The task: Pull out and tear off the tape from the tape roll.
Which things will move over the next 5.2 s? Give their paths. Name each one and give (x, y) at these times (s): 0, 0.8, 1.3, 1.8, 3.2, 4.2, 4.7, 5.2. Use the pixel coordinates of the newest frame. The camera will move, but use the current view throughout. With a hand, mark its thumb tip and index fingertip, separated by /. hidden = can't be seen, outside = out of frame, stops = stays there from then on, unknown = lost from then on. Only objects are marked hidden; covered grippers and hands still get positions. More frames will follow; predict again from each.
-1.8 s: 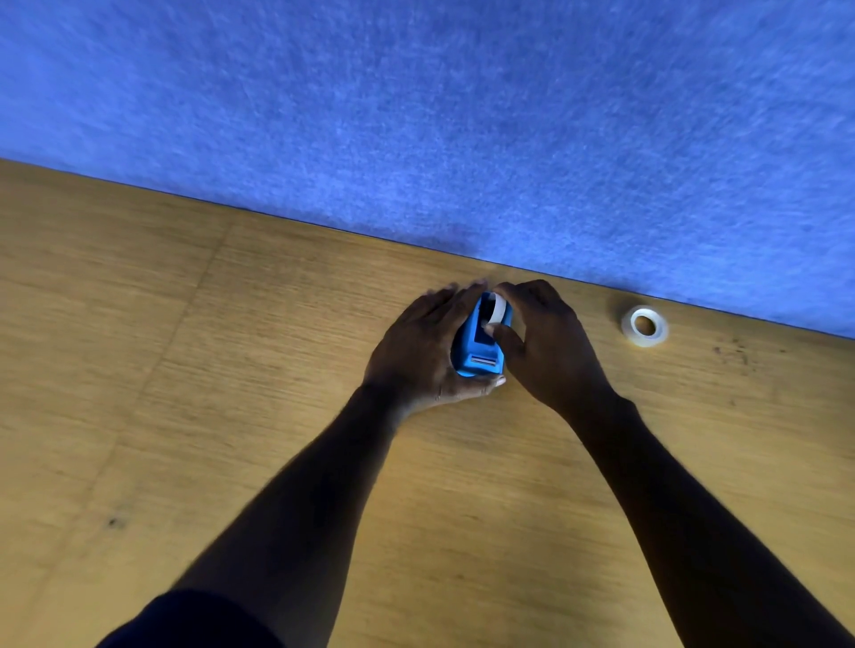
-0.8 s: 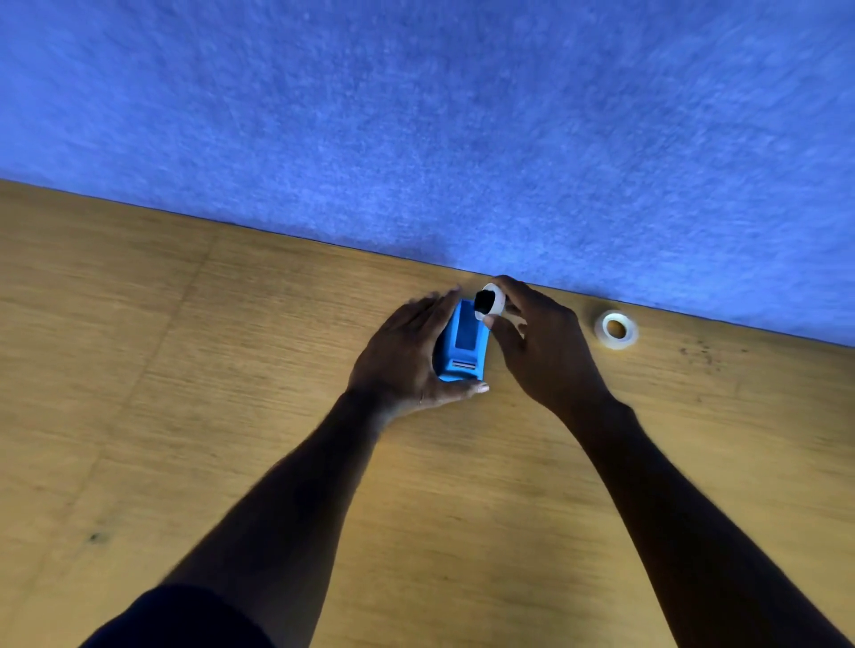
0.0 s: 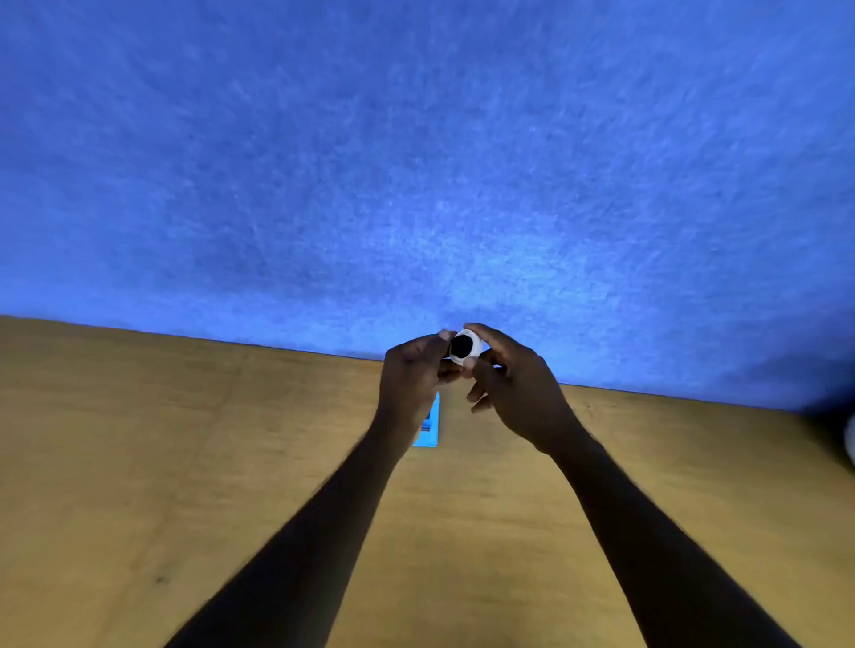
white tape roll: (465, 347) (519, 289) (535, 272) (551, 262) (564, 283) (493, 383) (490, 385) (499, 382)
black tape dispenser hub: (461, 346) (506, 290) (521, 275) (535, 268) (546, 285) (582, 440) (566, 420) (520, 392)
left hand: (445, 334)/(466, 341) (494, 270)/(513, 282) (514, 254)/(529, 259) (524, 257)/(540, 257) (531, 269)/(542, 264) (472, 372)/(472, 371) (472, 369)/(462, 369) (528, 398)/(538, 384)
right hand: (470, 359)/(464, 328) (523, 272)/(496, 286) (540, 258)/(506, 273) (548, 252)/(519, 258) (571, 268)/(543, 274) (591, 434)/(578, 430) (574, 415)/(562, 414) (526, 389)/(520, 390)

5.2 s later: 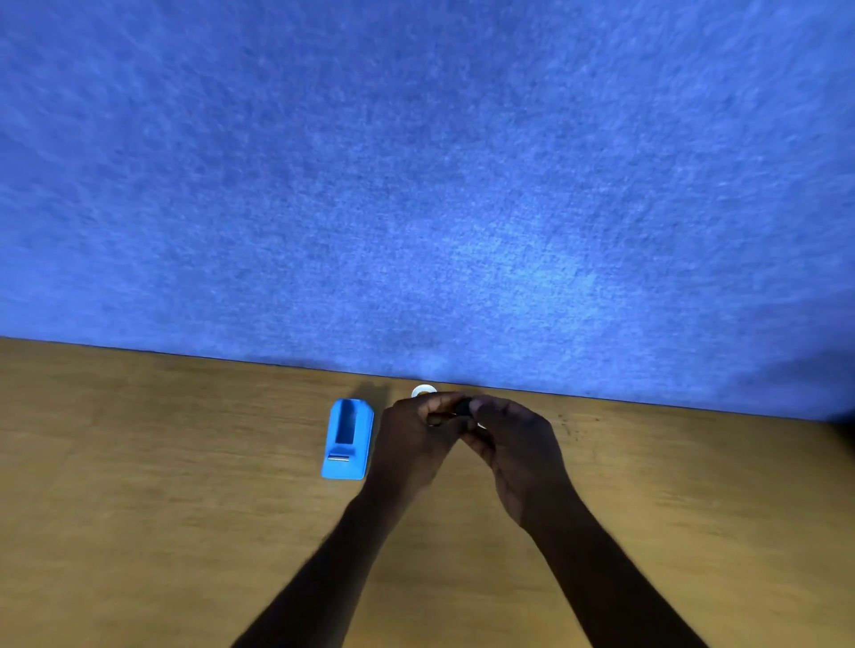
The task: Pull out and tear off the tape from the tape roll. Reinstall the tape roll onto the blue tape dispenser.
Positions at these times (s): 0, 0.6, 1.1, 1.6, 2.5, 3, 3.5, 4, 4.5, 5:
white tape roll: (485, 413) (486, 408) (487, 360) (511, 235) (491, 204) (473, 224) (424, 264) (397, 310) (359, 392) (352, 405)
black tape dispenser hub: (462, 408) (438, 409) (436, 376) (484, 249) (475, 208) (458, 225) (410, 263) (385, 309) (349, 392) (343, 406)
left hand: (473, 416)/(483, 397) (443, 422)/(441, 390) (433, 376)/(433, 358) (481, 254)/(493, 220) (466, 205)/(494, 185) (464, 216)/(466, 204) (408, 253)/(411, 241) (334, 310)/(330, 285) (310, 404)/(317, 383) (347, 470)/(333, 386)
right hand: (471, 404)/(462, 405) (463, 415)/(504, 409) (481, 370)/(483, 389) (507, 261)/(487, 230) (487, 229)/(466, 194) (462, 247)/(443, 224) (423, 272)/(402, 263) (390, 317)/(378, 301) (350, 401)/(348, 389) (347, 420)/(346, 387)

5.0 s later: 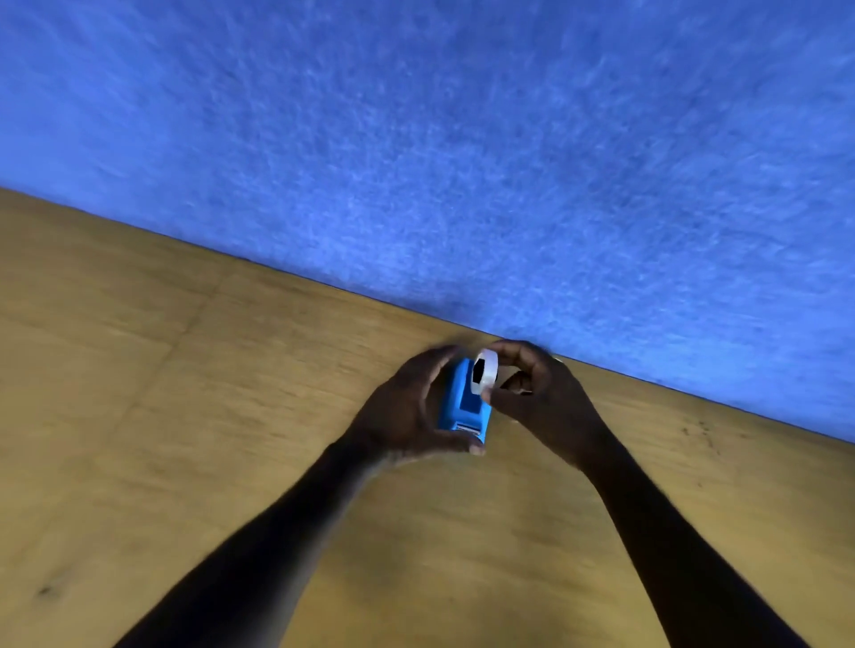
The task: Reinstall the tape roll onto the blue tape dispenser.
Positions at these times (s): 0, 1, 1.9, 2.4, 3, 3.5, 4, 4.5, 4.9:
left hand: (484, 449)/(462, 344) (482, 450)/(468, 349) (480, 447)/(465, 350) (480, 447)/(465, 350) (481, 448)/(468, 348) (475, 409)/(463, 347) (463, 379)/(467, 349) (474, 398)/(474, 351) (464, 396)/(471, 352)
right hand: (482, 389)/(484, 350) (473, 398)/(479, 353) (467, 397)/(475, 355) (469, 400)/(477, 355) (464, 404)/(475, 357) (473, 401)/(480, 355) (486, 381)/(490, 356) (478, 387)/(482, 361) (477, 400)/(475, 364)

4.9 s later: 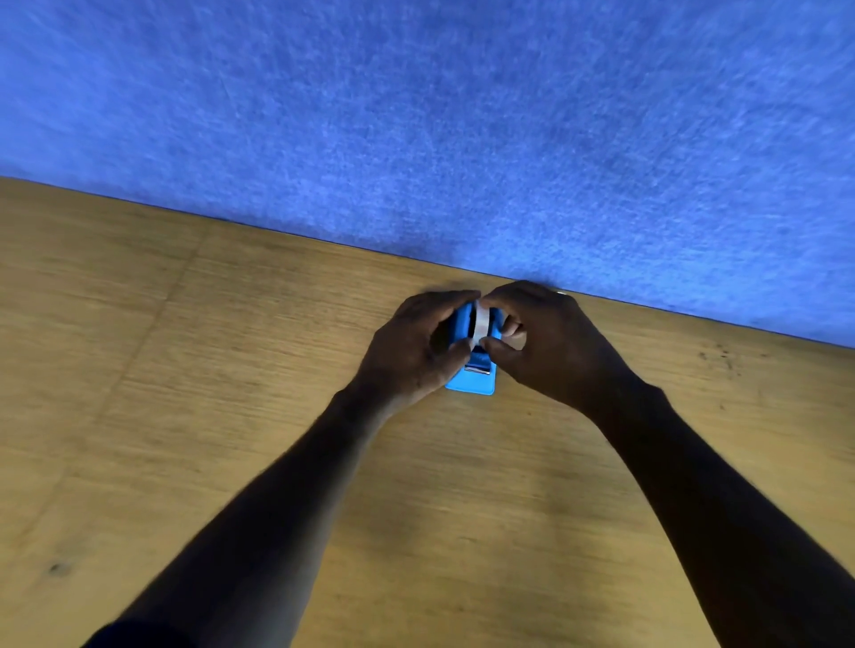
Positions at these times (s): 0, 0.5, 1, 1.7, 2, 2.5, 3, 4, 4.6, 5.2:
left hand: (469, 340)/(473, 293) (469, 318)/(476, 298) (475, 320)/(475, 296) (475, 325)/(474, 293) (475, 333)/(472, 289) stops
right hand: (483, 340)/(478, 303) (487, 310)/(483, 309) (484, 313)/(482, 311) (485, 311)/(484, 313) (485, 313)/(485, 315) (485, 311)/(484, 316) (487, 309)/(488, 317) (484, 310)/(486, 316) (479, 311)/(478, 302) (487, 310)/(477, 304)

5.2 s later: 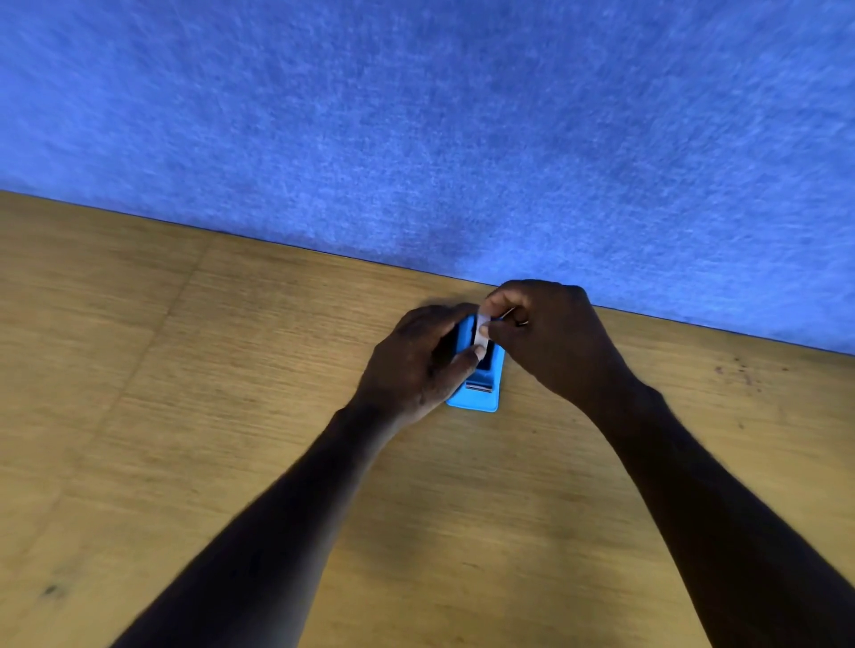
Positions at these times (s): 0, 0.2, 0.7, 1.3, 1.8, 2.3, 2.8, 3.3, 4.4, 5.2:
right hand: (491, 323)/(481, 317) (488, 325)/(476, 319) (486, 318)/(477, 320) (482, 314)/(481, 324) (483, 307)/(482, 316) (481, 311)/(483, 317) (483, 306)/(483, 311) (485, 304)/(484, 307) (490, 301)/(490, 302) (495, 292)/(497, 298)

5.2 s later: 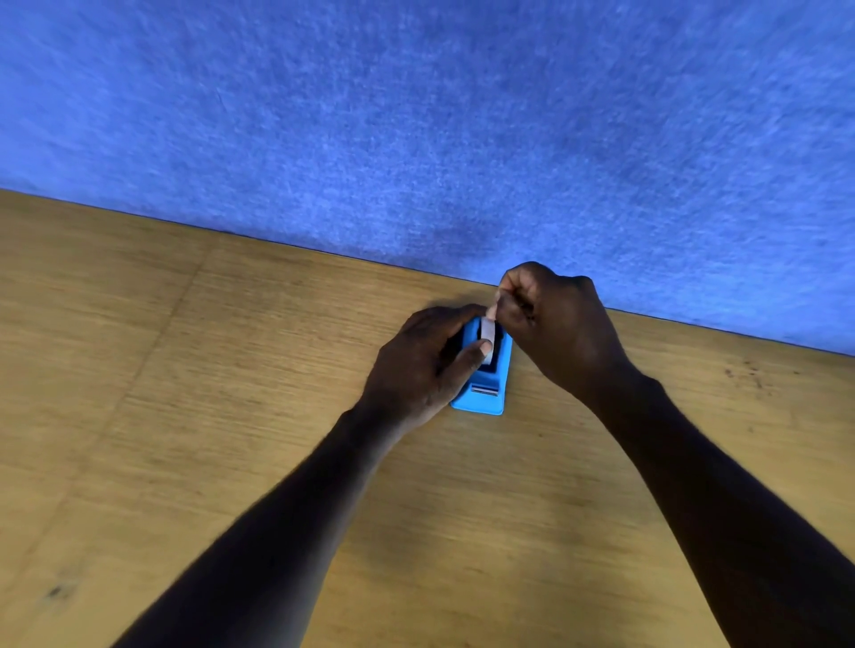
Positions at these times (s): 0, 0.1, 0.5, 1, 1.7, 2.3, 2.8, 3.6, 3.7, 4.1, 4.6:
left hand: (486, 339)/(484, 306) (485, 339)/(485, 304) (485, 350)/(484, 308) (484, 341)/(484, 309) (462, 334)/(468, 299) (465, 331)/(468, 303) (485, 370)/(486, 309) (488, 365)/(485, 310) (486, 367)/(485, 310) (479, 365)/(481, 308) (462, 360)/(469, 298)
right hand: (500, 294)/(503, 299) (501, 295)/(502, 300) (506, 294)/(505, 302) (511, 289)/(506, 299) (501, 317)/(505, 321) (507, 376)/(507, 377) (503, 366)/(503, 364) (504, 353)/(504, 356) (504, 357)/(503, 361) (507, 373)/(504, 375) (494, 407)/(497, 402)

